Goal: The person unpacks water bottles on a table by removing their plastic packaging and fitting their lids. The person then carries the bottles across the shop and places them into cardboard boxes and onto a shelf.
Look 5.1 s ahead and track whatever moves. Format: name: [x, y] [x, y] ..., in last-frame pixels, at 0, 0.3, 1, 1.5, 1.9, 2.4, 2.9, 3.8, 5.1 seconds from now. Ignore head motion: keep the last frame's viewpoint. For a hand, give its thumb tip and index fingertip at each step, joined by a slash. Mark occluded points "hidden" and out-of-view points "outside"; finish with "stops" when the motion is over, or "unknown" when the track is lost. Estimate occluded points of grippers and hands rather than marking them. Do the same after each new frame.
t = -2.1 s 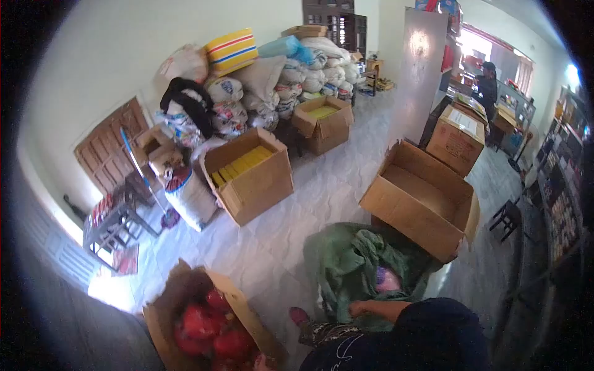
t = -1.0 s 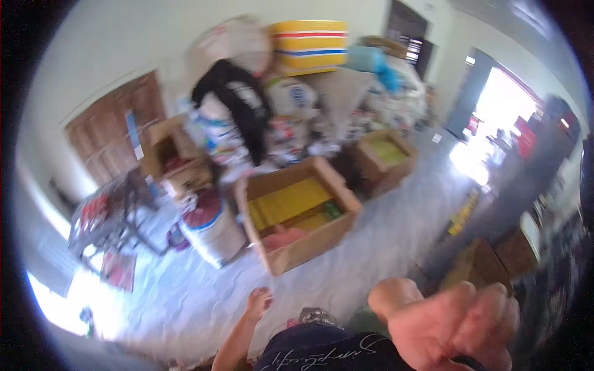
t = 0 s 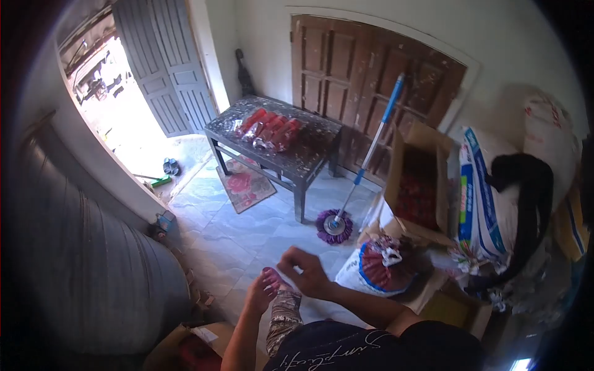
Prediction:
red water bottle: [251, 123] [251, 123] [251, 123] [251, 123] [250, 112] [242, 92] [245, 94] [228, 95] [230, 99]
clear plastic bag: [250, 125] [250, 125] [250, 125] [250, 125] [246, 114] [242, 91] [245, 92] [230, 93] [241, 117]
left hand: [263, 274]/[270, 275] [202, 194]/[223, 193] [223, 123]/[229, 138] [240, 140]/[242, 145] [228, 123]/[233, 124] [231, 82]/[239, 81] [234, 88]/[242, 86] [224, 97]/[229, 103] [218, 127]/[214, 131]
right hand: [281, 264]/[284, 265] [221, 227]/[215, 213] [249, 140]/[251, 141] [249, 117]/[247, 113] [244, 114]/[240, 109] [236, 97]/[247, 92] [242, 96]/[248, 84] [222, 77]/[233, 72] [224, 100]/[235, 91]

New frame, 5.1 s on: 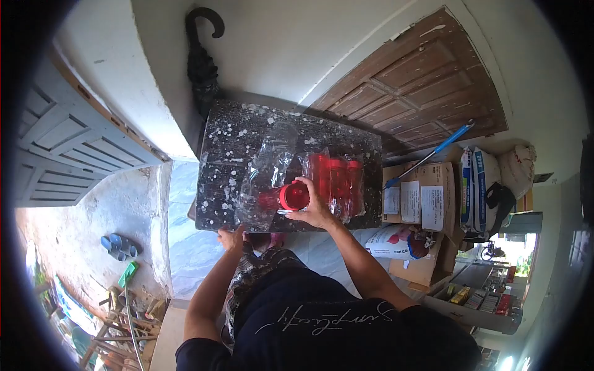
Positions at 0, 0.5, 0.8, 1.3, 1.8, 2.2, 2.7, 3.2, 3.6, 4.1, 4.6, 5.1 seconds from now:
red water bottle: [286, 198] [300, 206] [291, 206] [272, 257] [304, 264] [321, 258] [328, 259] [373, 245] [390, 266] [398, 285] [403, 289] [375, 276]
clear plastic bag: [265, 181] [273, 178] [273, 178] [273, 178] [273, 178] [281, 179] [283, 179] [323, 232] [361, 298] [388, 316] [418, 332] [410, 309]
left hand: [243, 226]/[227, 228] [280, 234]/[268, 188] [269, 235]/[266, 199] [269, 282]/[254, 248] [298, 282]/[292, 257] [291, 157]/[288, 140] [296, 134]/[282, 141] [308, 203]/[313, 196] [342, 275]/[357, 261] [380, 303]/[400, 280] [407, 316]/[424, 296] [393, 297]/[410, 270]
right hand: [289, 216]/[298, 179] [330, 223]/[328, 177] [336, 211]/[326, 177] [320, 242]/[301, 214] [331, 253]/[317, 249] [346, 259]/[339, 254] [344, 265]/[344, 261] [399, 256]/[394, 243] [420, 277]/[415, 259] [418, 296]/[413, 279] [393, 304]/[412, 276] [365, 293]/[389, 256]

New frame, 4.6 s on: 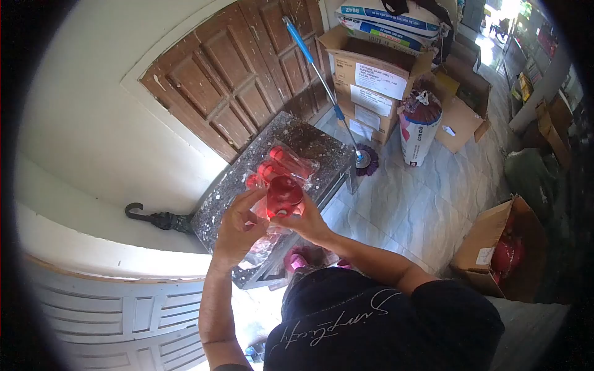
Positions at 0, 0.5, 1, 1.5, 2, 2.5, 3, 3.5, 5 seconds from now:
red water bottle: [281, 200] [245, 219] [215, 240] [216, 235] [216, 239] [235, 226] [240, 233] [234, 231] [231, 230]
red water bottle: [254, 183] [254, 183] [254, 183] [254, 183] [254, 183] [254, 183] [253, 189] [255, 197] [228, 220]
clear plastic bag: [261, 232] [226, 223] [193, 237] [198, 233] [203, 235] [224, 222] [234, 231] stops
clear plastic bag: [254, 183] [254, 183] [254, 183] [254, 183] [254, 183] [254, 183] [250, 189] [251, 196] [222, 210]
left hand: [268, 223]/[265, 192] [221, 226]/[212, 200] [182, 239]/[180, 217] [195, 242]/[187, 221] [196, 246]/[187, 231] [216, 225]/[221, 222] [221, 224]/[218, 229] [218, 224]/[206, 225] [200, 196]/[217, 193]
right hand: [274, 222]/[283, 182] [241, 238]/[243, 197] [220, 256]/[208, 231] [203, 231]/[205, 218] [219, 242]/[209, 224] [226, 230]/[219, 216] [240, 198]/[239, 180] [240, 201]/[244, 199] [230, 194]/[234, 182]

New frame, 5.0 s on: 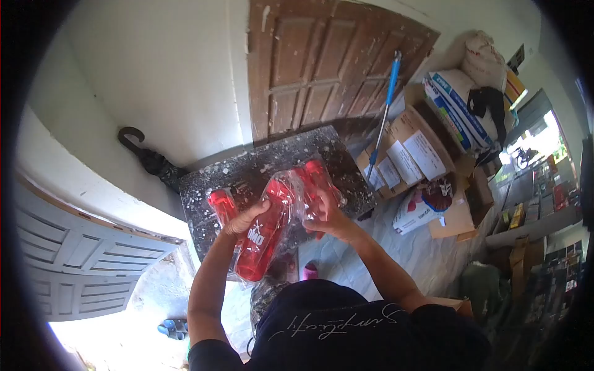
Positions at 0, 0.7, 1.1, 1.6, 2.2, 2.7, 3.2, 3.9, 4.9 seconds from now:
red water bottle: [264, 229] [292, 250] [295, 271] [299, 269] [298, 236] [340, 196] [355, 194] [327, 192] [324, 169]
clear plastic bag: [269, 220] [302, 245] [318, 255] [314, 264] [303, 228] [263, 210] [269, 202] [270, 215] [270, 215]
left hand: [268, 200]/[276, 199] [297, 229]/[307, 228] [314, 244]/[323, 241] [318, 243]/[318, 239] [289, 226]/[294, 227] [263, 209]/[248, 194] [277, 212]/[258, 192] [274, 178]/[285, 181] [310, 210]/[276, 166]
right hand: [305, 218]/[303, 199] [345, 200]/[345, 198] [375, 175]/[378, 174] [342, 225]/[330, 221] [331, 203]/[322, 198] [372, 183]/[366, 187] [363, 196]/[344, 199] [381, 173]/[372, 172] [398, 160]/[383, 127]

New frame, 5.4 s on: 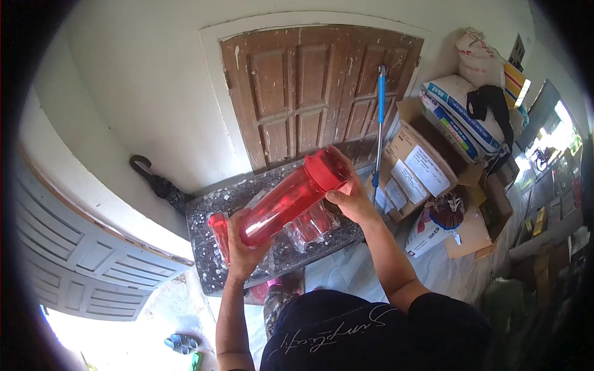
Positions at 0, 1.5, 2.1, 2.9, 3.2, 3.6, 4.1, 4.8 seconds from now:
red water bottle: [291, 198] [349, 225] [309, 246] [340, 238] [348, 234] [342, 189] [373, 185] [313, 230]
clear plastic bag: [260, 236] [260, 236] [260, 236] [260, 236] [261, 231] [282, 210] [314, 219] [305, 237]
left hand: [272, 241]/[249, 210] [342, 268]/[334, 237] [294, 272]/[292, 252] [269, 202]/[261, 187] [266, 193]/[263, 189] [267, 186]/[263, 169] [288, 195]/[288, 175] [280, 192]/[279, 173]
right hand: [327, 197]/[329, 148] [354, 225]/[343, 204] [330, 234]/[334, 223] [359, 239]/[372, 231] [372, 237]/[382, 231] [387, 193]/[377, 184] [379, 190]/[392, 165] [300, 227]/[310, 196]

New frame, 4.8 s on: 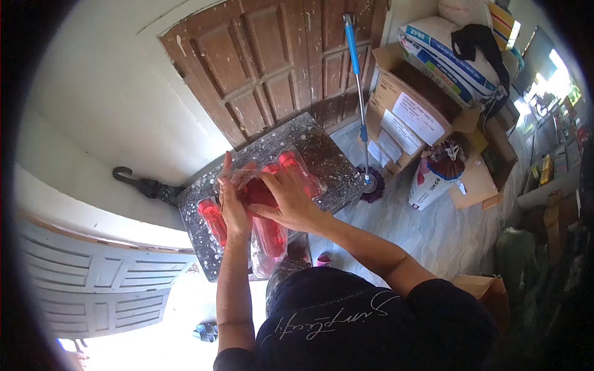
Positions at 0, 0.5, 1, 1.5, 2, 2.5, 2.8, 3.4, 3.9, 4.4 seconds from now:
red water bottle: [265, 211] [244, 206] [223, 204] [231, 200] [253, 203] [241, 208] [255, 205] [254, 206] [248, 203] [248, 203]
red water bottle in plastic wrap: [274, 172] [274, 172] [274, 172] [274, 172] [274, 172] [274, 172] [268, 184] [263, 189] [289, 196] [309, 188]
clear plastic bag: [263, 218] [239, 205] [221, 200] [226, 198] [252, 202] [242, 208] [255, 205] [254, 206] [248, 203] [248, 203]
left hand: [222, 177]/[226, 155] [198, 181]/[210, 162] [189, 192]/[202, 178] [176, 180]/[192, 168] [224, 196]/[227, 194] [233, 191]/[229, 197] [239, 189]/[241, 192] [238, 196]/[230, 201] [263, 178]/[273, 174] [275, 176]/[282, 170]
right hand: [256, 209]/[259, 173] [253, 190]/[245, 180] [233, 188]/[229, 173] [239, 221]/[230, 184] [234, 202]/[248, 185] [237, 212]/[238, 192] [275, 200]/[282, 179] [267, 205]/[271, 200] [315, 195]/[298, 200] [356, 200]/[351, 195]

